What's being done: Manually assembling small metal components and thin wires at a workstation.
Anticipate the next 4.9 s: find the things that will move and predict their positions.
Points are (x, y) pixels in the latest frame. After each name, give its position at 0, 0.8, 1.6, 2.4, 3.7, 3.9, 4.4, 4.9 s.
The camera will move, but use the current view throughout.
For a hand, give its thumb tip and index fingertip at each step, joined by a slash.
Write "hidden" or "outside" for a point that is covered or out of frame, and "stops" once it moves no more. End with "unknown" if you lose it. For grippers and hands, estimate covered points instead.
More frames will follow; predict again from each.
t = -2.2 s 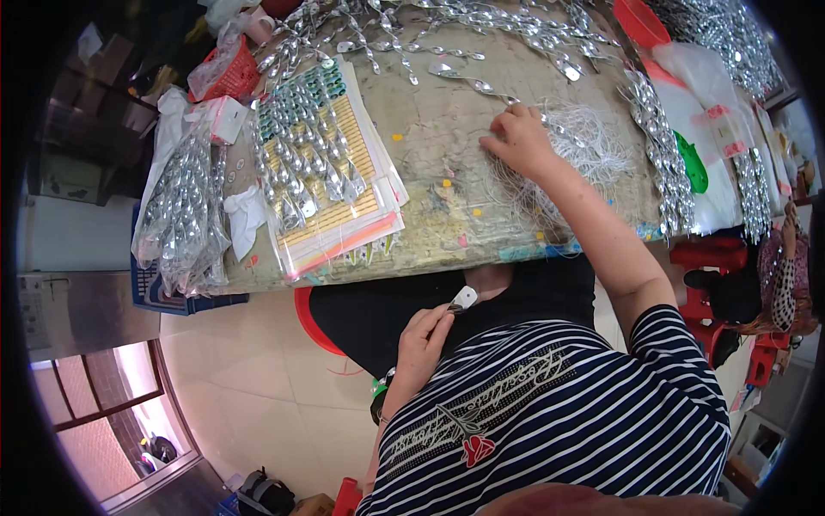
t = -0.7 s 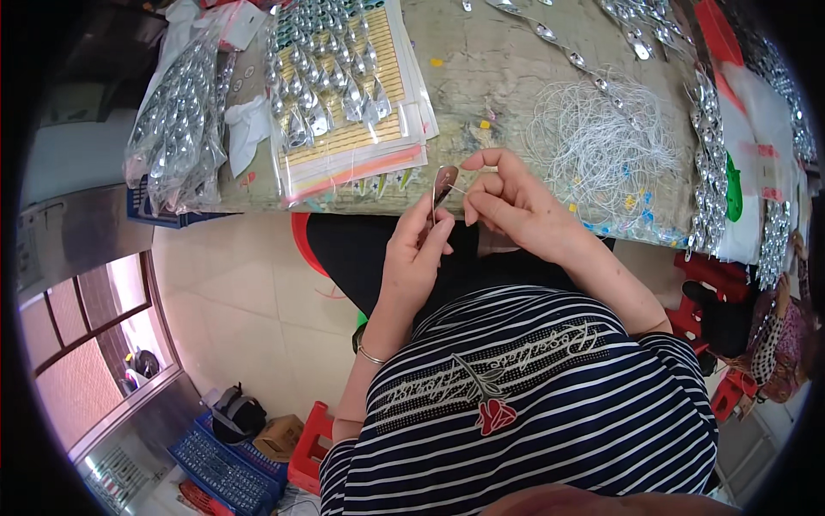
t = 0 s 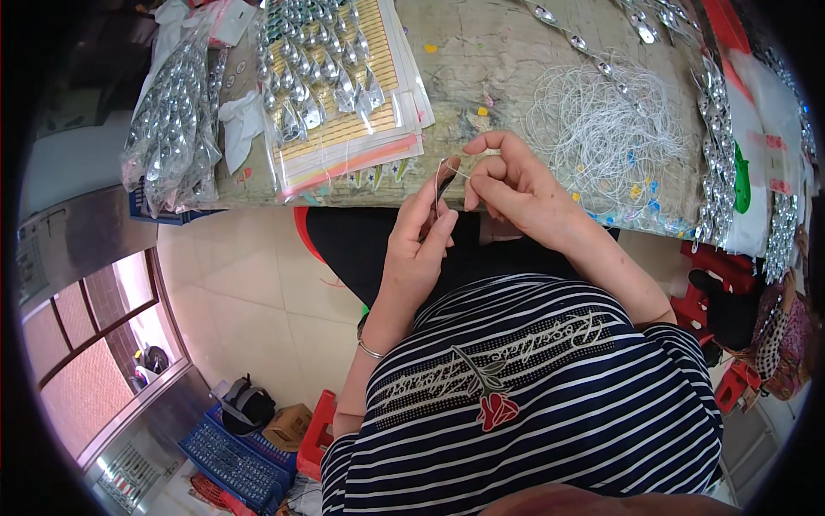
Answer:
twisted silver metal strip: (440, 193) (450, 203) hidden (467, 230) (360, 307) (361, 306) (366, 302) (360, 310)
thin white string: (460, 174) (466, 174) hidden hidden (465, 209) (473, 202) (484, 200) (481, 217)
left hand: (451, 220)/(441, 173) (458, 224)/(452, 180) (457, 231)/(461, 199) (461, 229)/(467, 207) (453, 224)/(461, 219) (453, 226)/(460, 223) (465, 236)/(473, 233) (465, 228)/(475, 223)
right hand: (476, 178)/(468, 153) (475, 179)/(467, 155) (473, 197)/(467, 189) (465, 196)/(463, 205) (480, 197)/(479, 194) (492, 183)/(491, 183) (500, 163)/(493, 163) (480, 192)/(471, 192)

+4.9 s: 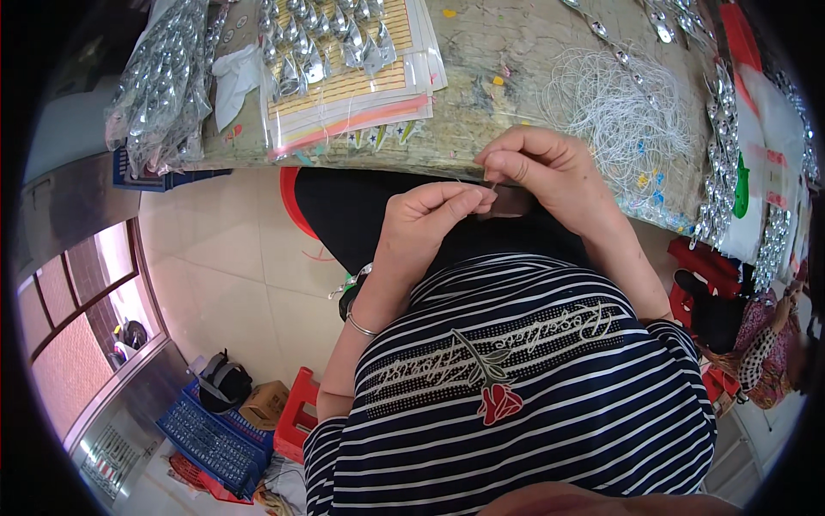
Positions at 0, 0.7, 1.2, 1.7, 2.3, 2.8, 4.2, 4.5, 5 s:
twisted silver metal strip: (353, 280) (362, 275) (365, 271) (368, 269) (366, 271) (367, 270) (369, 274) stops
right hand: (497, 158)/(485, 158) (492, 176)/(486, 175) (511, 163)/(496, 165) (516, 177)/(499, 177) (515, 181)/(515, 174) (533, 167)/(527, 181) (504, 190)/(506, 184) (500, 180)/(502, 184) (493, 177)/(488, 176)

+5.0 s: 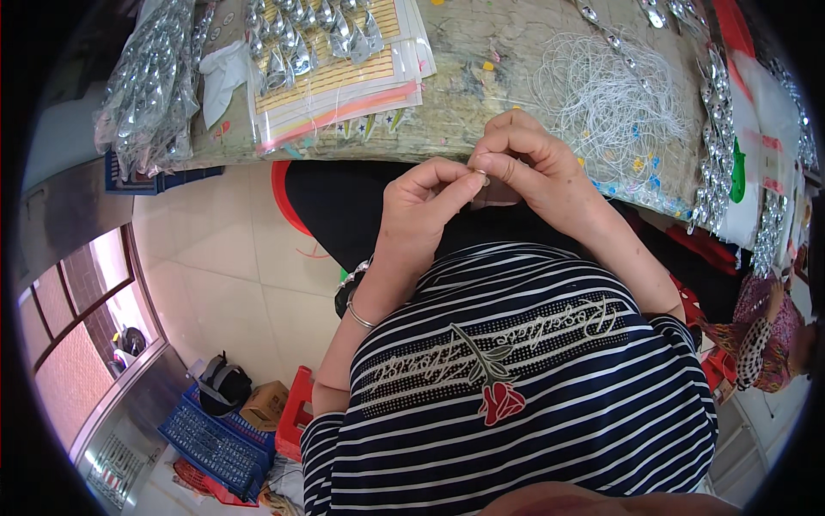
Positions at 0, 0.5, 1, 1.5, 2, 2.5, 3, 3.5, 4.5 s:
twisted silver metal strip: (361, 268) (364, 265) (372, 256) (371, 258) (365, 266) (368, 264) (364, 265) (363, 269) (357, 294)
thin white string: (482, 173) (475, 164) (478, 165) (478, 166) (474, 167) (478, 173) (486, 174) (484, 175) (497, 188)
left hand: (474, 182)/(479, 182) (473, 179)/(474, 177) (476, 181)/(473, 176) (474, 181)/(475, 177) (468, 178)/(472, 174) (473, 183)/(473, 182) (477, 187)/(479, 176) (475, 185)/(478, 174) (475, 205)/(482, 203)
right hand: (485, 162)/(481, 160) (497, 171)/(495, 162) (499, 175)/(496, 164) (496, 174)/(497, 165) (487, 174)/(487, 169) (490, 186)/(487, 175) (498, 169)/(493, 175) (499, 171)/(494, 173) (535, 145)/(533, 158)

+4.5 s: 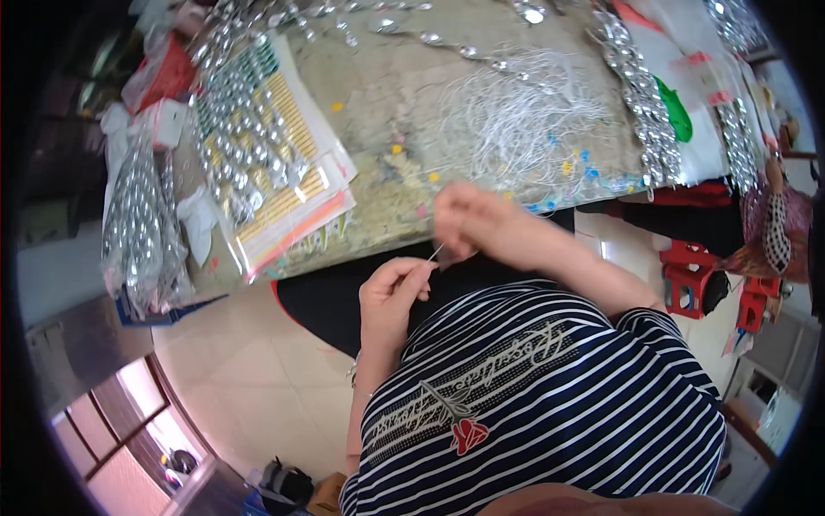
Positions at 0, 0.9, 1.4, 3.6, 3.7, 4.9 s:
twisted silver metal strip: (353, 372) (373, 246) (498, 90) hidden hidden hidden
twisted silver metal strip: (469, 53) (469, 53) (469, 53) (332, 187) (332, 186) (393, 213)
thin white string: (434, 253) (300, 189) hidden hidden hidden hidden
left hand: (426, 272)/(432, 267) (290, 193)/(295, 172) (341, 189)/(336, 166) (299, 189)/(286, 164) (298, 188)/(284, 163) (425, 226)/(411, 201)
right hand: (448, 207)/(451, 217) (402, 289)/(379, 255) (544, 147)/(533, 131) (449, 196)/(448, 189) (449, 199)/(448, 191) (456, 168)/(421, 163)

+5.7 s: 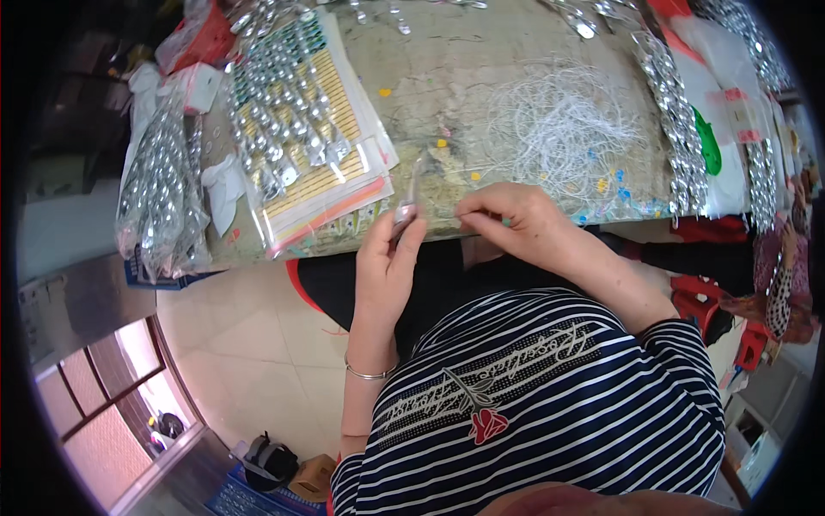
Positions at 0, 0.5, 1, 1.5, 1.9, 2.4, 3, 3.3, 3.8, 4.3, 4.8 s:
twisted silver metal strip: (404, 217) (416, 217) (435, 208) (442, 222) (433, 217) (437, 219) (435, 221) (439, 224) (450, 235) (453, 243) (450, 270)
thin white string: (456, 214) (454, 203) (445, 205) (441, 207) (450, 202) (453, 204) (452, 204) (451, 206) (457, 208) (460, 222) (458, 262)
left hand: (417, 227)/(413, 214) (414, 232)/(420, 214) (431, 234)/(437, 217) (440, 237)/(445, 221) (435, 239)/(430, 205) (438, 244)/(436, 213) (435, 245)/(436, 217) (443, 249)/(440, 216) (454, 260)/(449, 214) (454, 270)/(456, 226) (442, 285)/(448, 257)
right hand: (472, 222)/(465, 215) (473, 209)/(469, 199) (467, 208)/(463, 199) (461, 210)/(454, 199) (467, 209)/(461, 196) (466, 211)/(459, 196) (467, 209)/(460, 197) (462, 212)/(457, 199) (465, 219)/(459, 197) (465, 210)/(464, 211) (437, 234)/(442, 240)

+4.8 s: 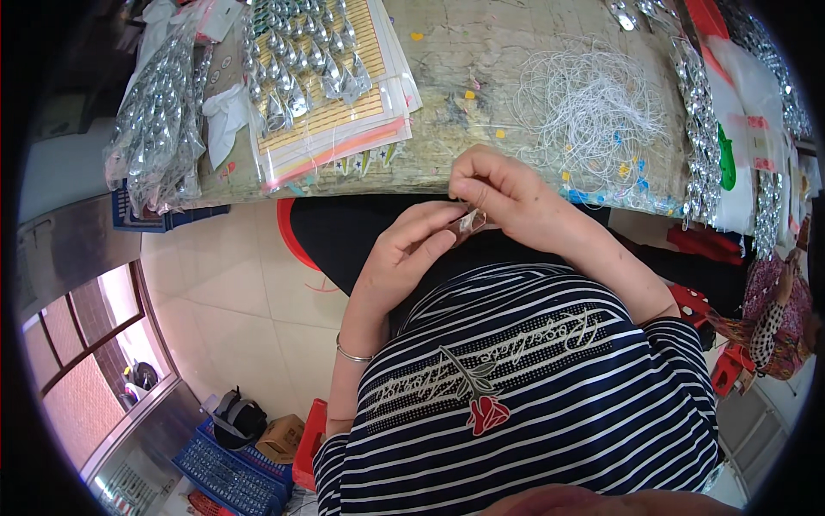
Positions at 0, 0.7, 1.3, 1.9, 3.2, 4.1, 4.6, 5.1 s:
twisted silver metal strip: (464, 226) (453, 236) (403, 265) (350, 296) (359, 292) (350, 309) (352, 309) (359, 302)
thin white string: (476, 217) (461, 223) (465, 199) (471, 186) (479, 197) hidden hidden (464, 194)
left hand: (453, 240)/(464, 211) (444, 225)/(449, 221) (422, 226)/(428, 221) (450, 214)/(456, 213) (467, 227)/(474, 225) (460, 217)/(465, 212) (461, 216)/(464, 209) (454, 206)/(458, 197)
right hand: (458, 182)/(461, 191) (458, 206)/(460, 201) (510, 173)/(508, 171) (496, 162)/(495, 160) (489, 145)/(480, 144) (465, 203)/(461, 199) (466, 201)/(468, 193) (481, 180)/(473, 184)

